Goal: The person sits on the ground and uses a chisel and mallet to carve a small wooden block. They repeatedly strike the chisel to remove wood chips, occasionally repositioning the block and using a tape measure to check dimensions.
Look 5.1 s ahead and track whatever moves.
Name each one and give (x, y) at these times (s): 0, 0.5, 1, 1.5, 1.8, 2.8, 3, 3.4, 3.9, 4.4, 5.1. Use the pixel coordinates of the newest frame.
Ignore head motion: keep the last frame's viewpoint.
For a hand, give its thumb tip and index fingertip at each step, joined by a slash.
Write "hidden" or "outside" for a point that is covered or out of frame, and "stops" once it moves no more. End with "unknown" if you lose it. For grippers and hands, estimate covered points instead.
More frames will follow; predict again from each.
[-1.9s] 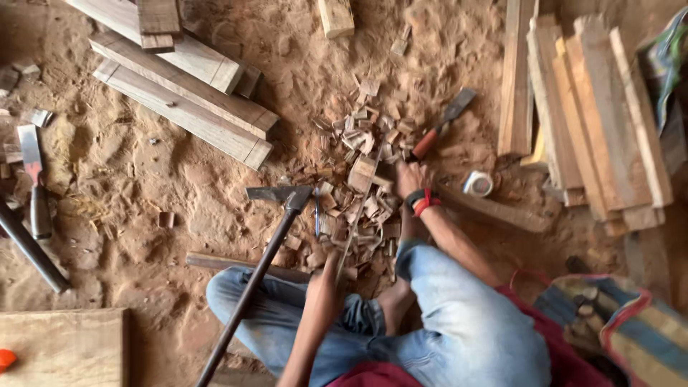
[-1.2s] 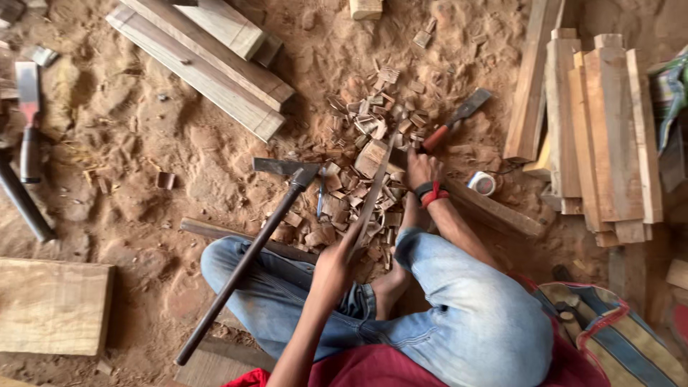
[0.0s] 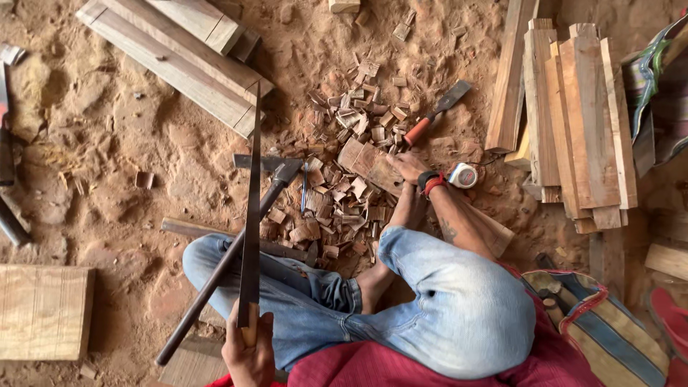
hand saw with pale handle: (252, 231) (245, 206) (137, 143) (151, 151) (157, 148) stops
long-handled steel adze hammer: (243, 234) (243, 234) (243, 234) (243, 234) (255, 221) (273, 217) (275, 216) (239, 153) (310, 152) hidden hidden
orange-handled chisel: (433, 115) (433, 115) (433, 115) (440, 100) (443, 82) (376, 120) (381, 122) (377, 122) (359, 131) (356, 132) (352, 132)
left hand: (269, 314)/(246, 296) (255, 290)/(247, 274) (200, 220)/(178, 195) (201, 207)/(176, 190) (252, 200)/(240, 187) (289, 224)/(291, 216) (292, 225)/(291, 218) (268, 212)/(250, 195) (296, 166)/(285, 173) (157, 144)/(147, 132) (203, 169)/(175, 160)
right hand: (380, 155)/(385, 157) (379, 165)/(378, 158) (406, 143)/(396, 128) (420, 130)/(410, 117) (449, 68)/(466, 49) (360, 108)/(365, 113) (360, 109)/(365, 114) (352, 122)/(358, 124) (331, 130)/(340, 130) (330, 135)/(339, 133) (328, 141)/(337, 135)

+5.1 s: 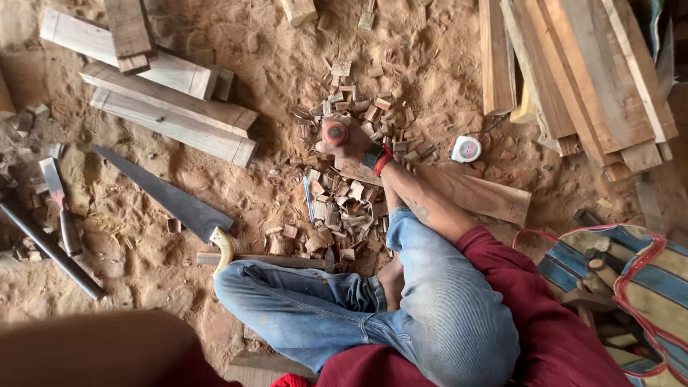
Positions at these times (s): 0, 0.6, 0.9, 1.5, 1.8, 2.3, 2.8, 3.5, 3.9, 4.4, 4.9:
long-handled steel adze hammer: hidden (261, 166) (191, 225) (204, 250) (221, 267) (229, 273) (238, 268) (180, 260) (301, 182) (214, 231) (214, 246)
orange-handled chisel: (335, 135) (339, 140) (341, 131) (355, 114) (350, 120) (348, 119) (352, 127) (355, 138) (355, 133) (356, 127) (370, 128)
left hand: (162, 225)/(136, 225) (293, 206)/(281, 200) (234, 189)/(235, 197) (227, 210)/(226, 219) (236, 223)/(233, 232) (239, 229)/(238, 240) (254, 225)/(252, 228) (150, 255)/(150, 246) (305, 190)/(295, 178) (262, 196)/(257, 215) (240, 210)/(240, 221)
right hand: (318, 150)/(326, 141) (319, 154)/(329, 148) (322, 134)/(334, 132) (334, 109)/(345, 114) (327, 122)/(341, 124) (325, 120)/(340, 123) (331, 132)/(343, 133) (333, 145)/(343, 145) (333, 151)/(336, 149) (328, 135)/(339, 137) (376, 137)/(371, 126)

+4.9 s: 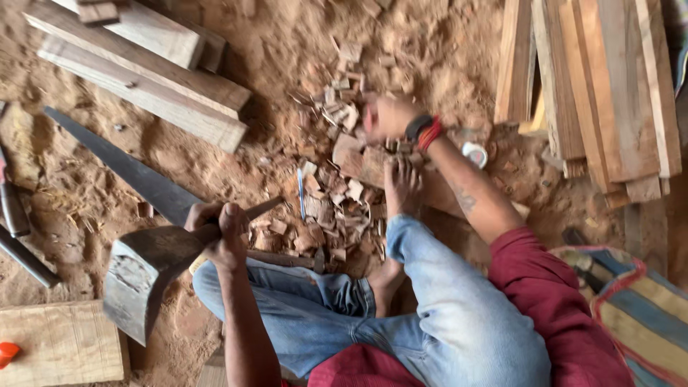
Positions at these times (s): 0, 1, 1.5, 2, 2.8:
long-handled steel adze hammer: (193, 239) (187, 245) (173, 253) (185, 240) (201, 234)
orange-handled chisel: (371, 118) (423, 143) (404, 87) (376, 93) (367, 130)
brown wooden plank workpiece: (430, 188) (444, 182) stops
left hand: (228, 205)/(227, 215) (219, 210)/(215, 215) (209, 214)/(209, 221) (220, 204)/(216, 212) (264, 210)/(259, 211)
right hand: (377, 129)/(372, 116) (373, 159)/(386, 156) (377, 98)/(394, 72) (349, 93)/(359, 92) (340, 130)/(350, 128)

